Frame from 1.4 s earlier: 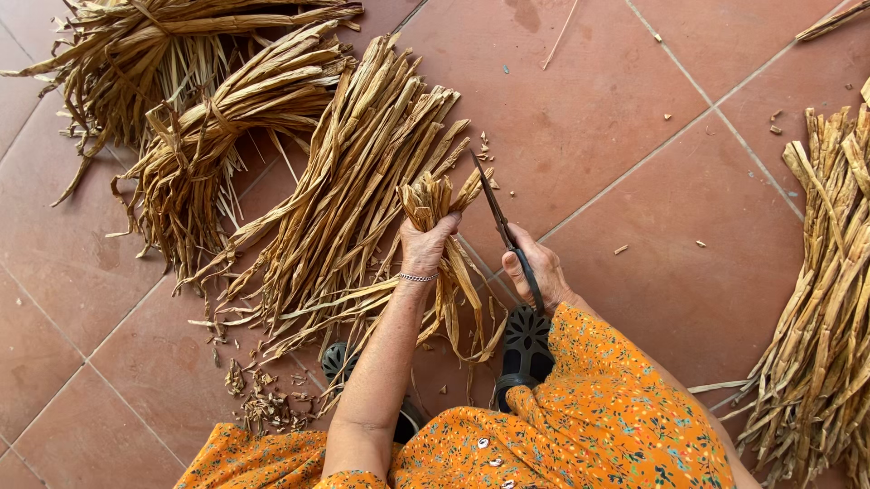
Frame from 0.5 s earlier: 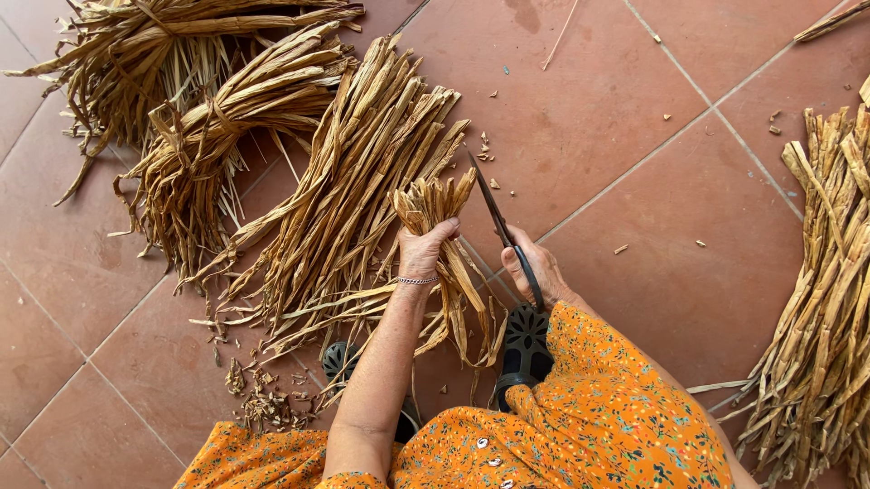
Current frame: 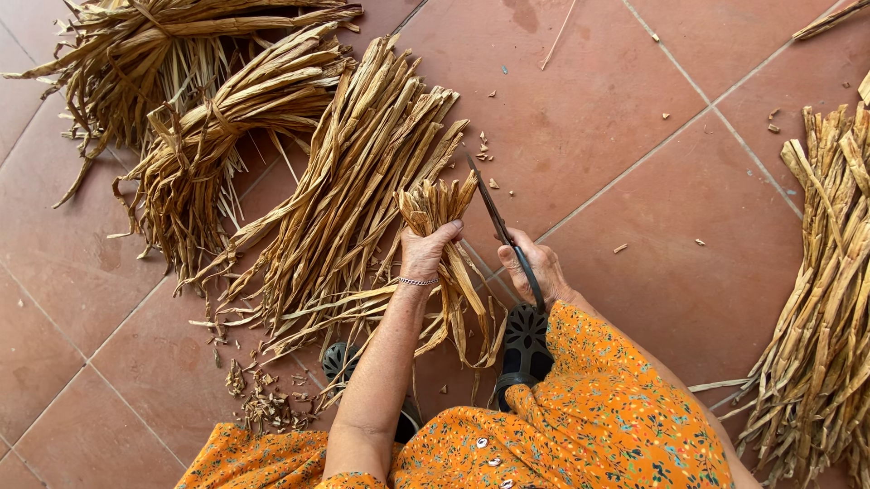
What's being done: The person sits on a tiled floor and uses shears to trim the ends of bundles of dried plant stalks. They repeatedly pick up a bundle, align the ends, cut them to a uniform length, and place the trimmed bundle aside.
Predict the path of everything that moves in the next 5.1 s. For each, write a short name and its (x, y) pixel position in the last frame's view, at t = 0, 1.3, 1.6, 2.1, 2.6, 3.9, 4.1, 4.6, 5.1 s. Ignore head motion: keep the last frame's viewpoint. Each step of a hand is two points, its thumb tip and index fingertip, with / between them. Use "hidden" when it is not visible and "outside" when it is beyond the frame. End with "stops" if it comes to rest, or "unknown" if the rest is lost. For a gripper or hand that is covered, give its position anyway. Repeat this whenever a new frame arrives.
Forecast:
black-handled metal shears: (502, 228) (516, 228) (512, 231) (513, 227) (509, 230) (520, 220) (521, 217) (520, 220) (529, 218)
thick bundle of dried stalks: (434, 254) (437, 233) (439, 239) (448, 251) (445, 250) (437, 225) (438, 231) stops
left hand: (459, 223)/(451, 216) (455, 203)/(451, 196) (460, 211)/(456, 203) (471, 220)/(469, 215) (469, 218)/(466, 212) (445, 189)/(440, 191) (449, 203)/(444, 196) (450, 205)/(447, 196) (469, 206)/(463, 187)
right hand: (502, 249)/(504, 231) (516, 237)/(507, 227) (511, 242)/(507, 224) (513, 237)/(510, 223) (509, 244)/(509, 227) (515, 233)/(518, 217) (516, 230)/(519, 214) (517, 232)/(517, 219) (516, 229)/(527, 221)

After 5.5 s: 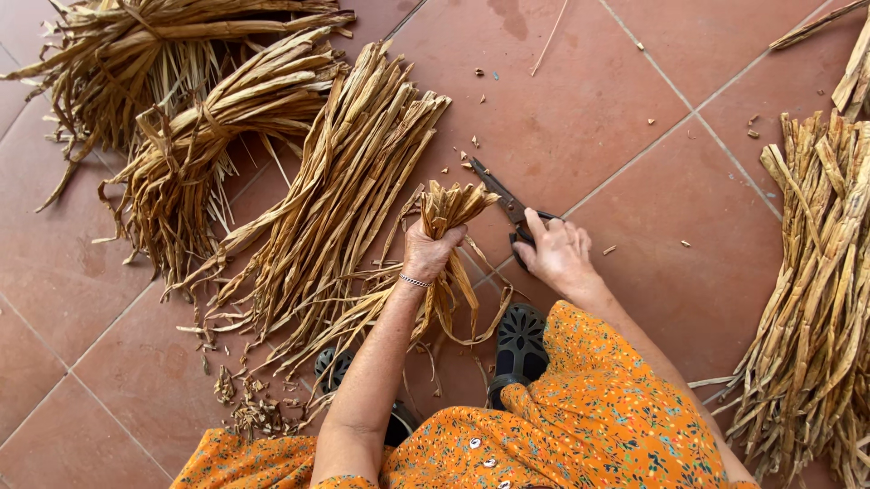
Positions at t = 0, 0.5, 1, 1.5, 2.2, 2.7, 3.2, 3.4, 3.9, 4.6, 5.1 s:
thick bundle of dried stalks: (438, 255) (446, 280) (447, 260) (490, 223) (529, 241) (493, 246) (488, 246) (478, 240) (428, 240) (433, 249) (403, 249)
left hand: (463, 228)/(461, 215) (495, 255)/(484, 236) (490, 239)/(483, 217) (545, 228)/(564, 190) (496, 394)/(505, 374) (431, 376)/(450, 362) (467, 296)/(467, 255) (492, 256)/(469, 204) (439, 215)/(440, 208) (451, 234)/(449, 235) (416, 222)/(414, 223)
right hand: (519, 249)/(531, 210) (450, 239)/(437, 209) (500, 220)/(497, 175) (513, 206)/(434, 237) (559, 146)/(549, 121) (533, 157)/(518, 184) (503, 195)/(480, 212) (489, 202)/(468, 201) (513, 253)/(526, 225) (514, 174)/(505, 184) (528, 259)/(537, 230)

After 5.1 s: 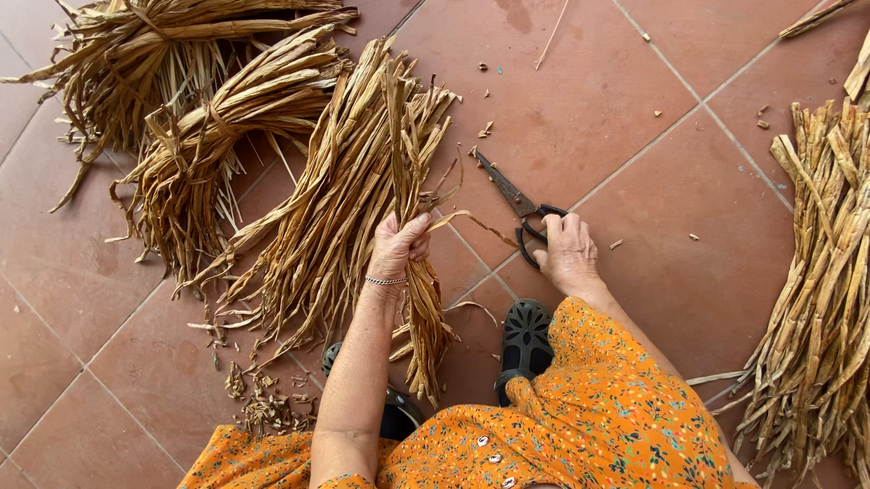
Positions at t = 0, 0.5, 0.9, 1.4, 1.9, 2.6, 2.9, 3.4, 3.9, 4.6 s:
black-handled metal shears: (523, 208) (537, 229) (513, 238) (516, 238) (504, 237) (514, 228) (527, 223) (522, 219) (524, 255) (498, 251)
thick bundle of dried stalks: (412, 244) (405, 243) (408, 244) (412, 250) (423, 251) (426, 254) (425, 255) (428, 263) (392, 253) (388, 256)
left hand: (424, 217)/(422, 218) (422, 223)/(416, 216) (427, 226)/(421, 219) (430, 229)/(425, 225) (442, 233)/(438, 226) (449, 238)/(444, 232) (440, 240)/(441, 238) (439, 243)/(445, 254) (409, 228)/(401, 235) (408, 233)/(401, 229)
right hand: (537, 253)/(547, 223) (531, 245)/(534, 213) (510, 262)/(512, 222) (521, 262)/(511, 226) (508, 255)/(499, 228) (511, 249)/(506, 216) (524, 243)/(519, 210) (521, 230)/(515, 211) (547, 277)/(511, 253) (496, 283)/(499, 234)

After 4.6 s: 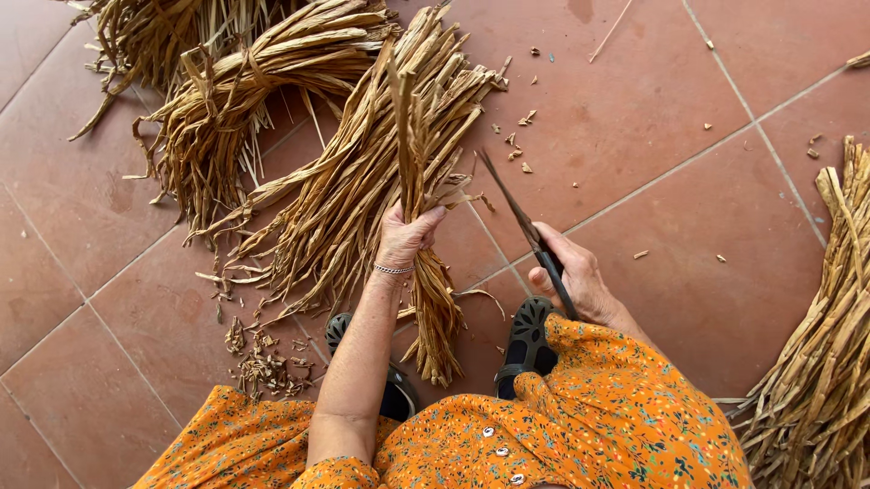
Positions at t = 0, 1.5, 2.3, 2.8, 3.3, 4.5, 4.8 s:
black-handled metal shears: (536, 242) (531, 232) (528, 248) (525, 237) (558, 222) (531, 222) (531, 222)
thick bundle of dried stalks: (417, 231) (442, 239) (452, 243) (461, 247) (452, 249) (429, 176) (419, 154)
left hand: (441, 210)/(434, 205) (448, 202)/(462, 216) (460, 210)/(460, 214) (491, 231)/(472, 212) (469, 216)/(469, 225) (389, 93)/(409, 132) (341, 46)/(372, 71)
right hand: (532, 274)/(538, 225) (524, 265)/(535, 214) (547, 278)/(525, 237) (531, 250)/(514, 233) (545, 244)/(568, 214) (463, 317)/(448, 269) (478, 297)/(479, 258)

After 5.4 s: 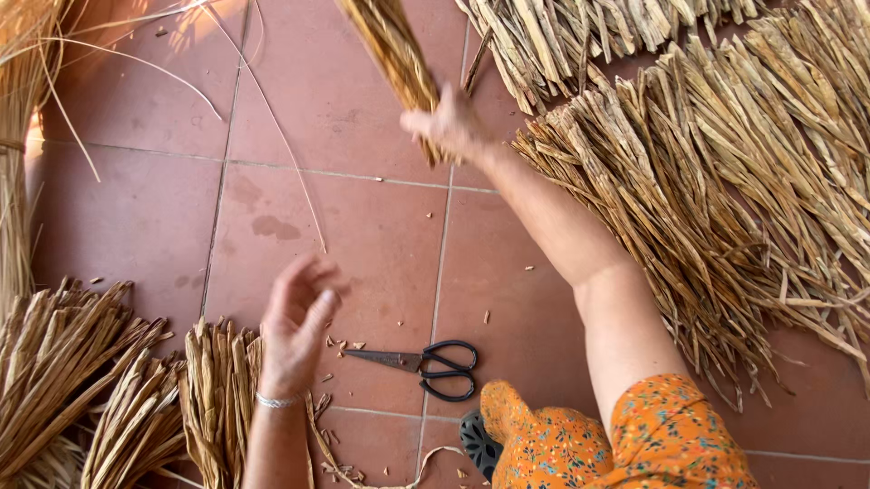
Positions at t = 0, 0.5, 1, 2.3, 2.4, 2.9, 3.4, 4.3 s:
black-handled metal shears: (416, 363) (416, 363) (416, 363) (412, 332) (413, 330) (422, 328) (410, 341) (395, 341)
thick bundle of dried stalks: (394, 54) (424, 27) (457, 30) (417, 158) stops
small bunch of dried stalks: hidden hidden hidden (312, 385) (316, 393) (329, 401) (333, 399) (341, 403)
left hand: (331, 294)/(315, 253) (363, 374)/(361, 361) (373, 378)/(374, 367) (327, 377)/(302, 379) (322, 380)/(304, 379) (331, 388)/(335, 386) (340, 384)/(340, 380) (347, 392)/(350, 394)
right hand: (407, 121)/(411, 92) (444, 84)/(450, 26) (461, 90)/(482, 42) (439, 355)/(424, 332) (440, 354)/(427, 329) (420, 350)/(420, 327) (411, 345)/(409, 349) (396, 341)/(384, 347)

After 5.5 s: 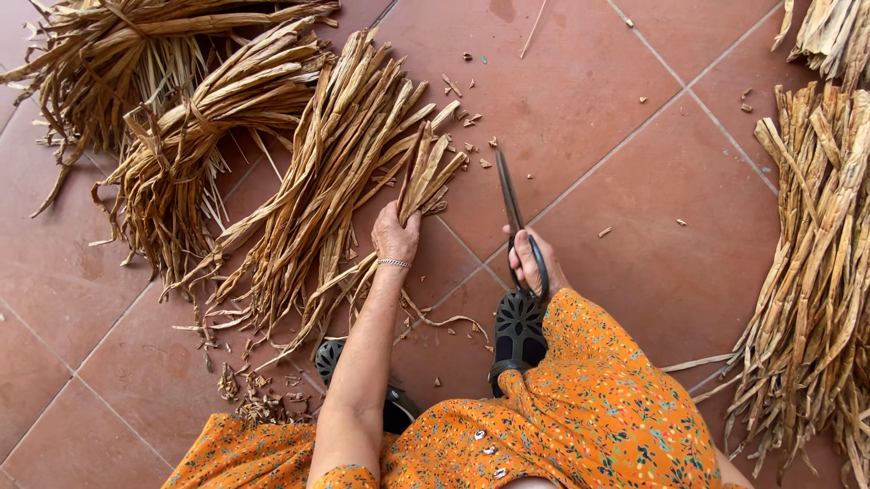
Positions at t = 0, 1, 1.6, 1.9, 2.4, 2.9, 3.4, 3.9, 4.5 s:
black-handled metal shears: (517, 227) (514, 230) (514, 239) (498, 246) (499, 239) (504, 236) (509, 227) (524, 228) (518, 224)
small bunch of dried stalks: (405, 221) (417, 240) (408, 239) (412, 240) (416, 244) (417, 236) (418, 243) (408, 167) (429, 225)
left hand: (417, 210)/(404, 204) (433, 233)/(428, 228) (431, 232)/(423, 227) (436, 229)/(431, 226) (442, 236)/(438, 235) (443, 229)/(441, 226) (442, 237)/(439, 233) (423, 158)/(408, 156) (455, 219)/(450, 214)
right hand: (521, 231)/(505, 233) (517, 234)/(501, 236) (517, 244)/(501, 240) (507, 250)/(486, 245) (506, 245)/(490, 242) (510, 246)/(492, 242) (522, 232)/(498, 236) (531, 231)/(510, 236) (529, 231)/(506, 222)

